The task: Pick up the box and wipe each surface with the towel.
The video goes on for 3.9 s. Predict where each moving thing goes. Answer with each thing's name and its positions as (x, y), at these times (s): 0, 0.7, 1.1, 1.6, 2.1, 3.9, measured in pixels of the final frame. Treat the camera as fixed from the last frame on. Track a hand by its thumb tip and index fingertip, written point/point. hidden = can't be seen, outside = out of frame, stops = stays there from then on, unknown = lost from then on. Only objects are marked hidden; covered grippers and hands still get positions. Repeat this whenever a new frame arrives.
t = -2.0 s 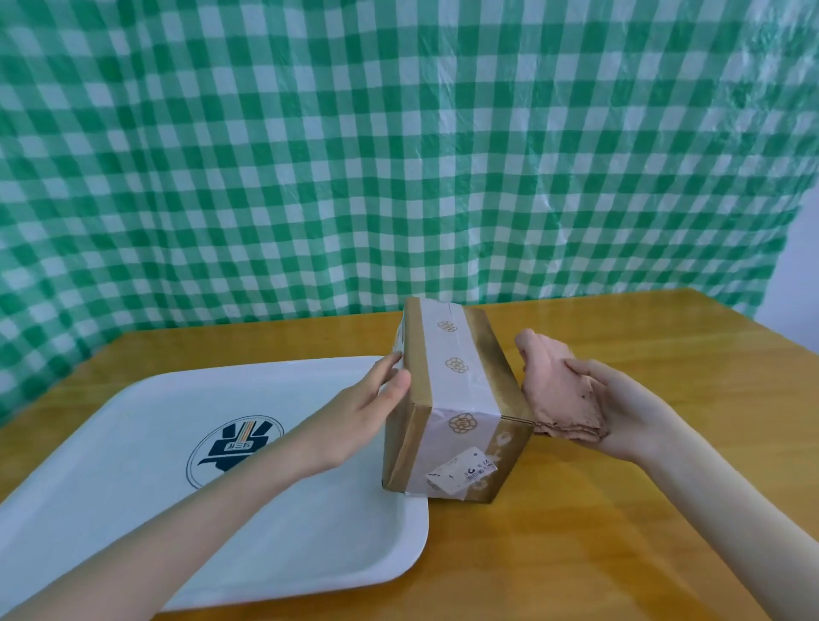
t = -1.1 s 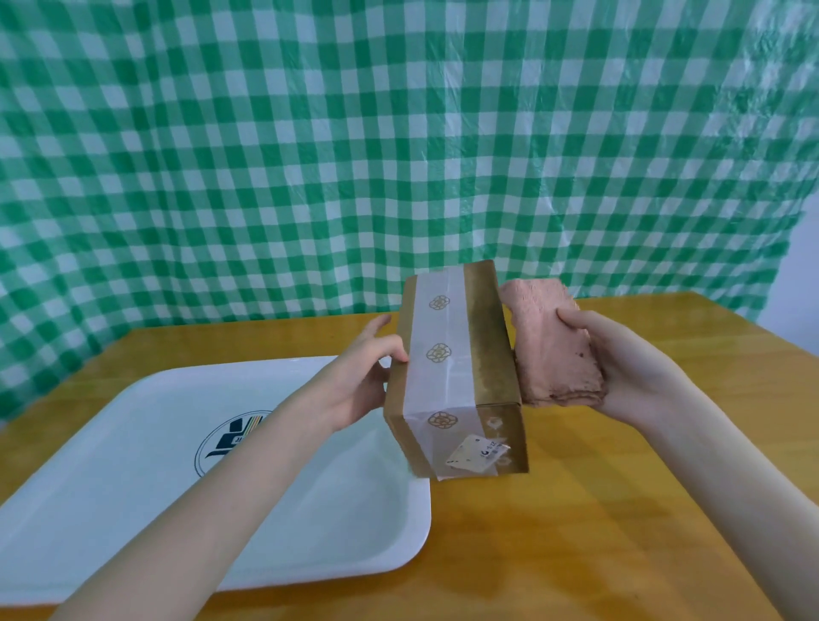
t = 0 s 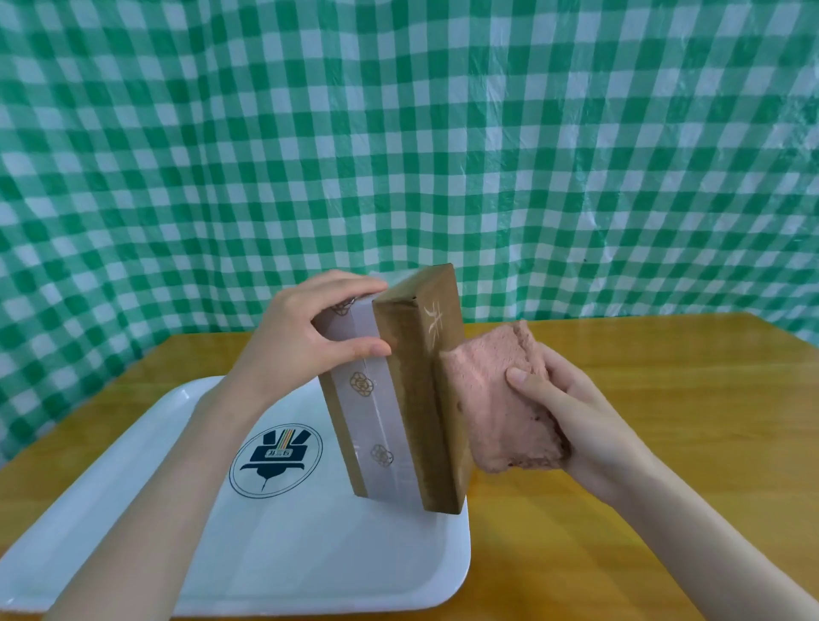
brown cardboard box: (399, 391) (397, 414) (396, 406) (394, 406) (389, 404) (342, 452)
pinkish-brown towel: (502, 399) (401, 328) (432, 282) (473, 300) (493, 359) (463, 380)
left hand: (399, 345)/(395, 284) (383, 391)/(380, 327) (380, 389)/(380, 330) (381, 387)/(376, 323) (370, 380)/(367, 317) (311, 362)/(320, 350)
right hand: (509, 370)/(486, 348) (442, 315)/(391, 294) (470, 284)/(427, 259) (466, 291)/(453, 262) (476, 345)/(463, 328) (461, 360)/(446, 335)

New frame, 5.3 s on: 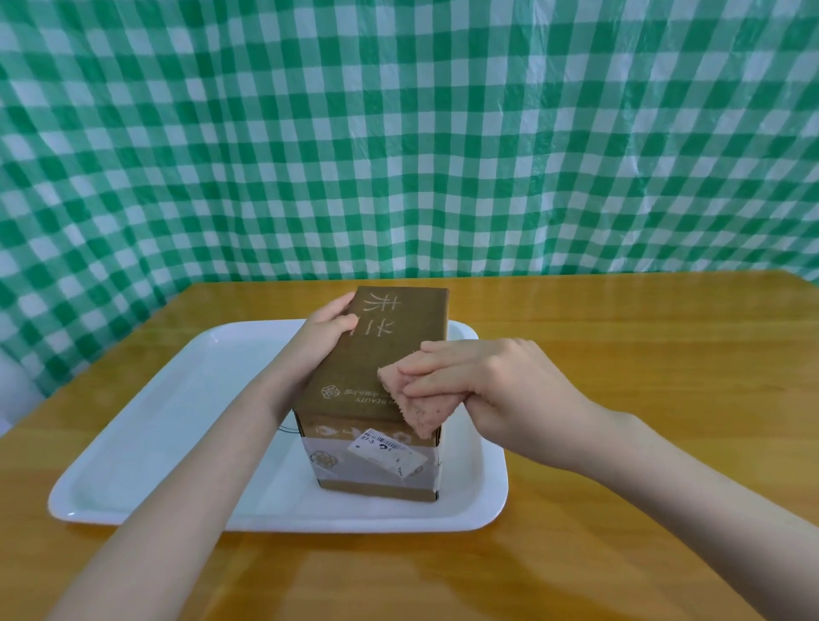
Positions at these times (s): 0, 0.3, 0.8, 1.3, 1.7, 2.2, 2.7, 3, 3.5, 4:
brown cardboard box: (371, 391) (370, 388) (379, 391) (381, 393) (385, 392) (468, 387) (461, 397) (460, 393) (450, 394) (449, 385)
pinkish-brown towel: (420, 397) (410, 420) (450, 370) (456, 320) (454, 311) (546, 292) (477, 290) (487, 307) (493, 381) (526, 427)
left hand: (354, 315)/(356, 289) (355, 313)/(356, 288) (355, 316)/(356, 292) (356, 314)/(355, 290) (361, 291)/(369, 287) (462, 287)/(462, 278) (434, 290)/(449, 274) (435, 288)/(446, 279) (456, 288)/(462, 302) (458, 289)/(461, 295)
right hand: (481, 380)/(409, 401) (466, 389)/(396, 413) (482, 382)/(444, 341) (482, 328)/(447, 288) (487, 312)/(439, 281) (569, 286)/(532, 254) (522, 285)/(457, 276) (534, 307)/(470, 290) (530, 362)/(481, 372) (528, 456)/(518, 441)

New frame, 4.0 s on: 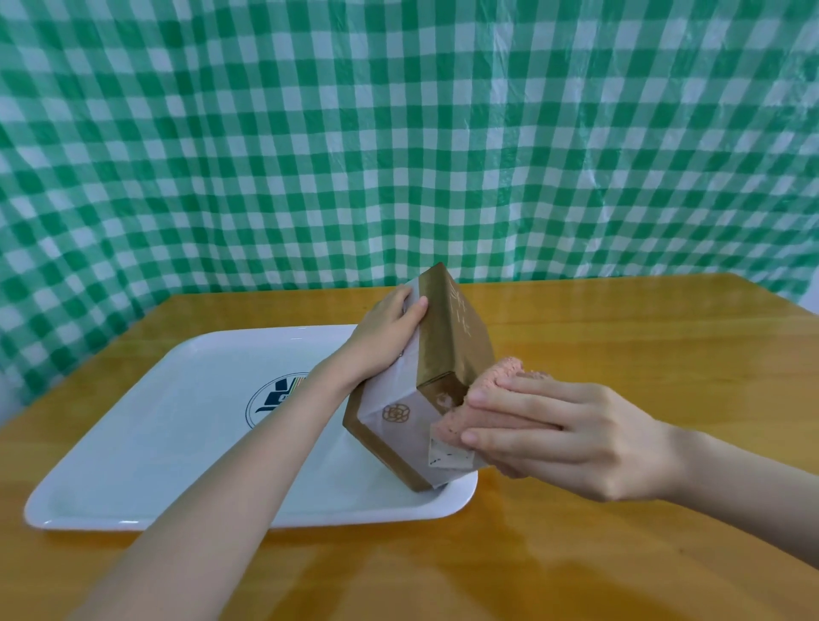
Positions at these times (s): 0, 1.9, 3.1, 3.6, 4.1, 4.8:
pinkish-brown towel: (486, 412) hidden hidden (512, 294) (549, 298) (533, 330)
left hand: (428, 291)/(432, 298) (425, 292)/(432, 296) (422, 294)/(414, 282) (422, 292)/(415, 280) (423, 289)/(440, 285) (428, 289)/(443, 284)

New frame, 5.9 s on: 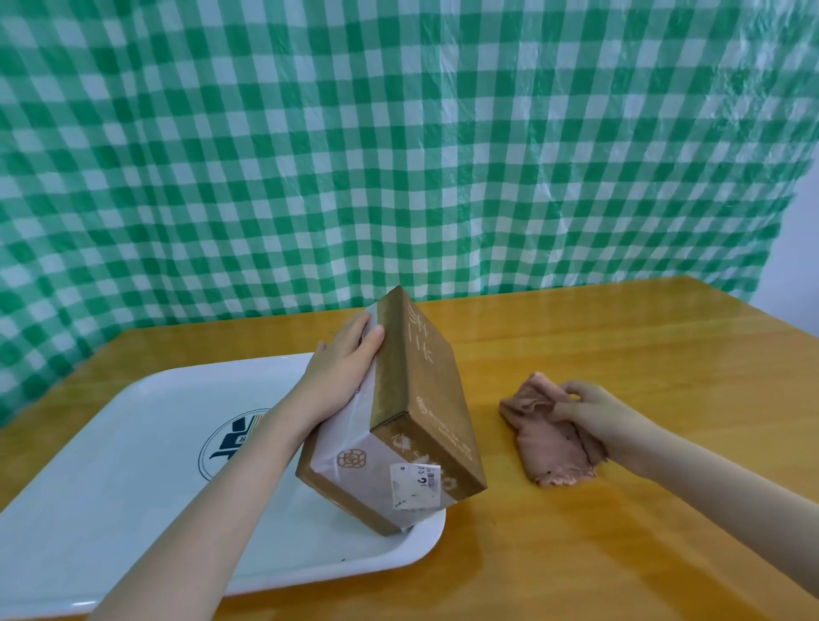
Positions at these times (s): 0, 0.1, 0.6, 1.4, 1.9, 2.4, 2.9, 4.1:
brown cardboard box: (393, 412) (392, 412) (392, 414) (409, 406) (462, 405) (491, 409) (498, 377) (335, 362)
pinkish-brown towel: (552, 433) (551, 428) (562, 449) stops
left hand: (382, 316)/(395, 308) (383, 318)/(392, 306) (383, 317)/(393, 305) (333, 320)/(333, 305) (395, 350)/(420, 352) (435, 362)/(449, 354) (446, 326)/(453, 312) (333, 438)/(250, 304)
right hand: (551, 418)/(544, 408) (550, 413)/(545, 403) (562, 417)/(567, 364) (422, 382)/(415, 329) (513, 362)/(493, 338) (547, 352)/(509, 361) (539, 347)/(519, 312) (522, 444)/(543, 413)

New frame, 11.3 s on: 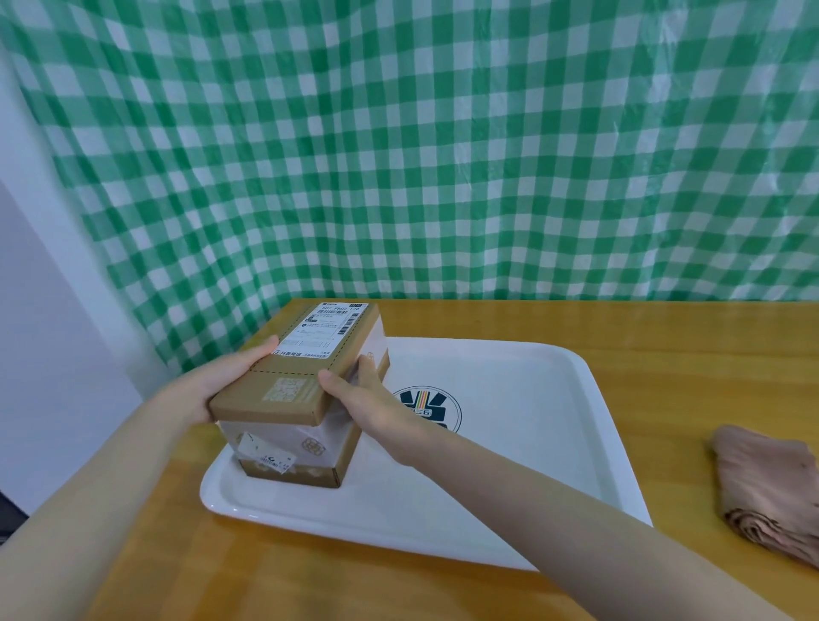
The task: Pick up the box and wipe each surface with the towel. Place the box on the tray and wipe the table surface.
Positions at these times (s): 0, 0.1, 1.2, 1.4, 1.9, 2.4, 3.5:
pinkish-brown towel: (770, 490) (770, 490) (770, 490) (770, 490) (776, 477) (714, 380) (672, 454)
right hand: (304, 364)/(341, 354) (301, 362)/(339, 358) (689, 389)/(677, 340) (753, 427)/(761, 431) (759, 422)/(774, 420) (764, 369)/(747, 359) (730, 479)/(648, 420)

